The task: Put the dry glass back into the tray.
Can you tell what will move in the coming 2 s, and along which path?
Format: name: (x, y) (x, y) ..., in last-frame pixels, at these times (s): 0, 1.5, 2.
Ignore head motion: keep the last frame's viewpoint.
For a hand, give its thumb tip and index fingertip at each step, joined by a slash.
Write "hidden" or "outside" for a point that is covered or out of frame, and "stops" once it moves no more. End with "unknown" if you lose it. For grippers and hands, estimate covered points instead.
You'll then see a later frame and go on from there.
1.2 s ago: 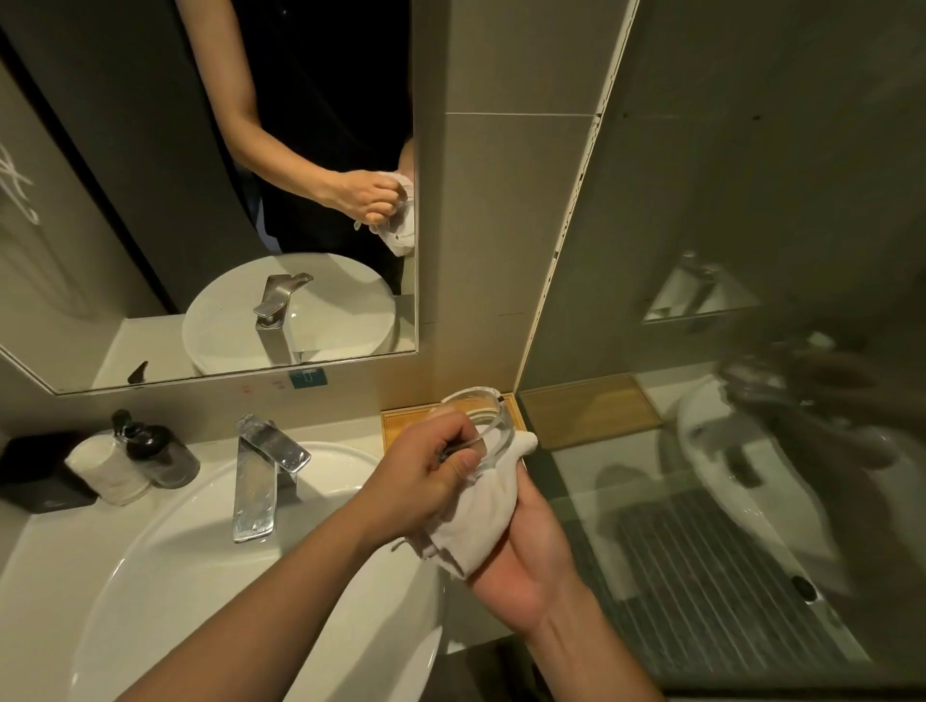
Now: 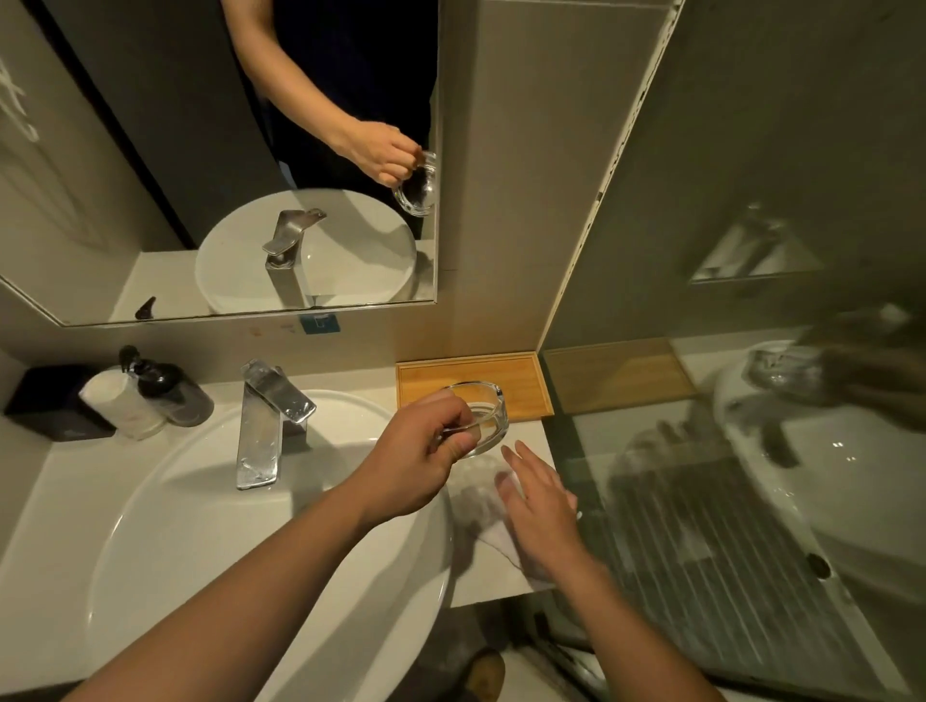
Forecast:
clear round glass: (476, 417) (475, 370) (472, 381)
left hand: (472, 433)/(465, 438) (457, 364)/(459, 359) (451, 376)/(457, 375)
right hand: (500, 473)/(496, 448) (501, 366)/(493, 372) (494, 376)/(489, 382)

